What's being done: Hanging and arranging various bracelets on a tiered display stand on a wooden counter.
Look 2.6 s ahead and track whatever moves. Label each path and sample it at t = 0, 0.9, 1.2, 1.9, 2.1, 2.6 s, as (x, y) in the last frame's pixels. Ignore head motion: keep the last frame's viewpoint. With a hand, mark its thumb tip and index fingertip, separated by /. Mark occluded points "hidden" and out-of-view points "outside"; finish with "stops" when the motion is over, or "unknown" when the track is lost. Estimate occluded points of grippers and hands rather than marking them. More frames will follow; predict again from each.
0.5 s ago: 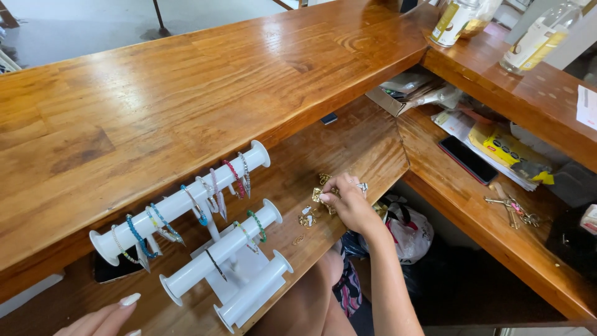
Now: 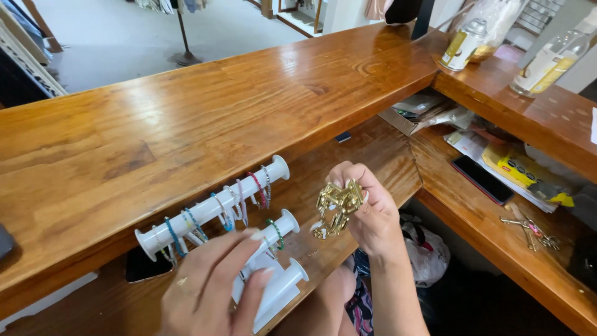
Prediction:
gold chain-link bracelet: (339, 203) (265, 256) (251, 248) (269, 254) (264, 246) (263, 246)
left hand: (260, 268)/(250, 240) (250, 228)/(253, 235) (266, 258)/(257, 240) (258, 252)/(252, 239) (255, 248)/(247, 243) (251, 244)/(250, 236)
right hand: (358, 201)/(344, 190) (261, 233)/(249, 219) (264, 223)/(268, 218) (273, 238)/(269, 228) (275, 240)/(267, 226) (284, 236)/(273, 222)

